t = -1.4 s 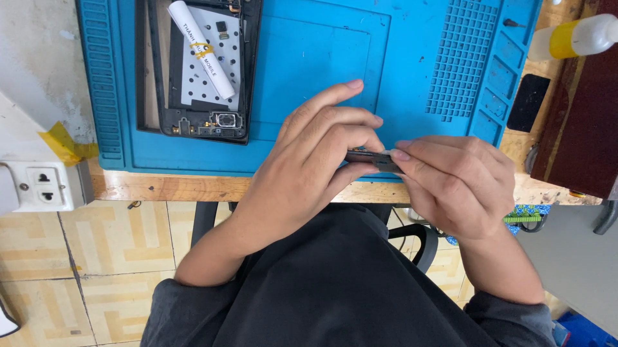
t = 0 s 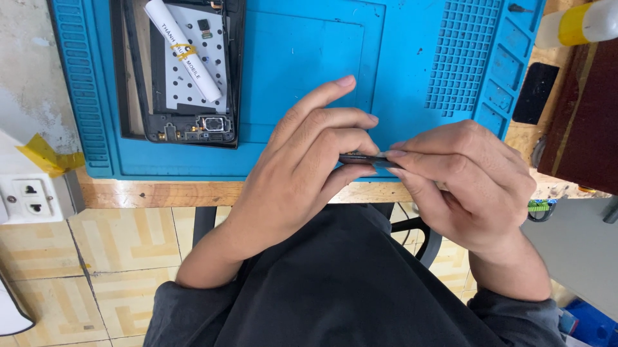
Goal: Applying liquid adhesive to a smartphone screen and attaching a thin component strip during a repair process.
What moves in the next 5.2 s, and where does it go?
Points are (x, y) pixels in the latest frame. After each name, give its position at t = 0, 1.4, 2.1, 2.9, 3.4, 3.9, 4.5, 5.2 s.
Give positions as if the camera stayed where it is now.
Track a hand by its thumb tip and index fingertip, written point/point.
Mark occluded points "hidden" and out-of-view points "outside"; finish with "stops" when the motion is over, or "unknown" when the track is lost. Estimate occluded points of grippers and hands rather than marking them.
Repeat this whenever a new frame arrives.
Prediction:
black smartphone screen: (384, 160) (388, 162) (365, 156) (359, 154) (359, 153) (359, 153) (358, 153) (351, 149)
double-edge razor blade: (384, 162) (387, 162) (355, 159) (355, 158) (355, 157) (354, 157) (350, 154) (351, 148)
left hand: (378, 166)/(372, 148) (381, 172)/(375, 147) (366, 165)/(363, 145) (365, 161)/(360, 144) (365, 162)/(360, 142) (361, 159)/(358, 143) (369, 162)/(358, 144) (364, 157)/(347, 119)
right hand: (392, 171)/(396, 157) (402, 155)/(399, 156) (369, 161)/(370, 152) (375, 151)/(372, 150) (376, 153)/(371, 148) (370, 158)/(369, 148) (374, 150)/(367, 144) (373, 147)/(364, 140)

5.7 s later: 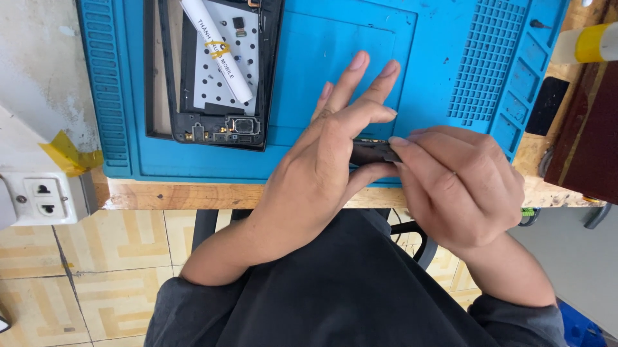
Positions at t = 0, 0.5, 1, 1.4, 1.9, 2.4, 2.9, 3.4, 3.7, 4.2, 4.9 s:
black smartphone screen: (386, 153) (388, 152) (395, 131) (391, 104) (391, 102) (384, 104) (382, 102) (389, 102) (390, 102) stops
double-edge razor blade: (389, 152) (382, 143) (377, 105) (380, 108) (382, 114) (380, 117) (377, 110) (373, 103) (375, 105) (381, 108) (374, 97)
left hand: (396, 163)/(392, 126) (400, 166)/(394, 120) (384, 160)/(352, 97) (379, 141)/(356, 86) (381, 148)/(350, 79) (380, 141)/(350, 83) (378, 137)/(354, 92) (381, 135)/(355, 89) (381, 137)/(355, 92) (384, 133)/(354, 103) (390, 131)/(353, 118)
right hand: (401, 151)/(398, 144) (397, 146)/(398, 138) (392, 105)/(388, 95) (393, 100)/(389, 80) (398, 96)/(389, 86) (388, 104)/(386, 92) (379, 99)/(380, 91) (387, 95)/(383, 77) (387, 90)/(384, 79) (392, 99)/(388, 85) (387, 87)/(388, 79)

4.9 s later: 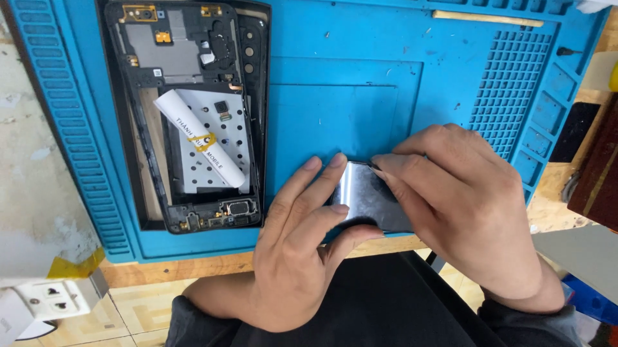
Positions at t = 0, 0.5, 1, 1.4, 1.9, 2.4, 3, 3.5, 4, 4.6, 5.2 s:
black smartphone screen: (386, 200) (424, 262) (432, 278) (420, 283) (420, 279) (431, 272) (423, 265) (418, 259) (396, 222) (387, 213) (387, 211)
double-edge razor blade: (368, 165) (368, 167) (369, 170) (369, 170) (369, 170) (369, 170) (369, 170) (370, 168) (380, 182) stops
needle-tip squeeze bottle with yellow band: (613, 77) (613, 77) outside (451, 211) (433, 201) outside (612, 69) stops
left hand: (382, 234)/(342, 217) (394, 281)/(355, 237) (399, 296)/(354, 251) (394, 293)/(351, 262) (396, 293)/(351, 249) (395, 291)/(356, 252) (392, 284)/(348, 244) (396, 282)/(349, 240) (389, 261)/(346, 222) (383, 250)/(345, 210) (383, 249)/(346, 210)
right hand: (378, 175)/(380, 166) outside/(583, 180) outside (459, 308)/(496, 274) (438, 287)/(464, 246) outside (456, 200)/(481, 183) (386, 191)/(396, 184) (398, 197)/(398, 182) (388, 191)/(394, 178) (387, 192)/(391, 176)

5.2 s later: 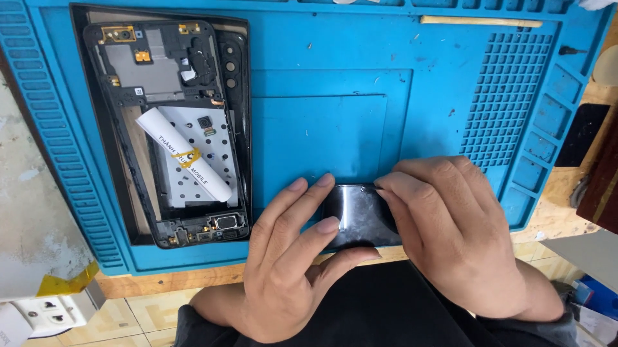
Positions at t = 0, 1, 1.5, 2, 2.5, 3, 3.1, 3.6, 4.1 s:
black smartphone screen: (379, 217) (369, 214) (367, 222) (380, 223) (378, 207) (396, 245) (398, 254) (398, 276) (397, 275)
double-edge razor blade: (372, 185) (366, 186) (359, 187) (368, 187) (369, 186) (379, 228) (377, 234) (379, 249) (378, 250)
left hand: (375, 255)/(335, 217) (371, 253)/(333, 220) (373, 254)/(333, 217) (374, 258)/(333, 221) (373, 241)/(351, 217) (374, 250)/(378, 265) (380, 254)/(378, 271) (385, 264)/(370, 284) (384, 265)/(367, 288)
right hand: (379, 197)/(382, 181) (380, 186)/(375, 180) (366, 190)/(367, 181) (377, 193)/(377, 181) (380, 188)/(379, 175) (408, 254)/(398, 232) (404, 260)/(400, 243) (404, 284)/(408, 276) (407, 285)/(408, 273)

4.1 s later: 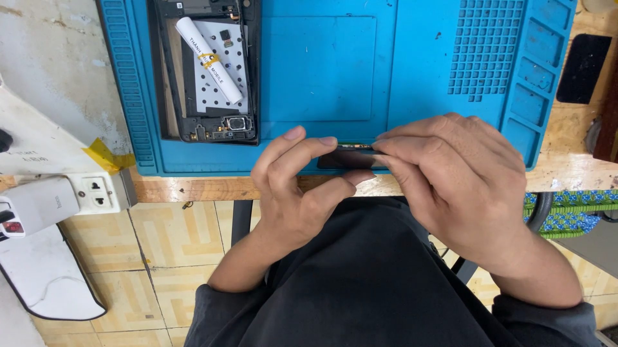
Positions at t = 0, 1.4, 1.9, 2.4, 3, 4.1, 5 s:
black smartphone screen: (375, 159) (427, 198) (417, 214) (416, 189) (407, 167) (390, 167) (384, 167)
double-edge razor blade: (363, 151) (390, 194) (388, 215) (391, 191) (386, 172) (377, 172) (372, 170)
thin plastic pry pick: hidden outside hidden hidden (427, 201) (398, 177) (393, 174)
left hand: (368, 165)/(350, 180) (366, 189)/(371, 191) (372, 211)/(374, 205) (375, 189)/(372, 189) (374, 172)/(369, 168) (367, 171)/(360, 168) (357, 167)/(356, 172)
right hand: (378, 153)/(380, 144) outside outside outside (422, 199)/(430, 204) (409, 200)/(406, 185) (403, 191)/(402, 185)

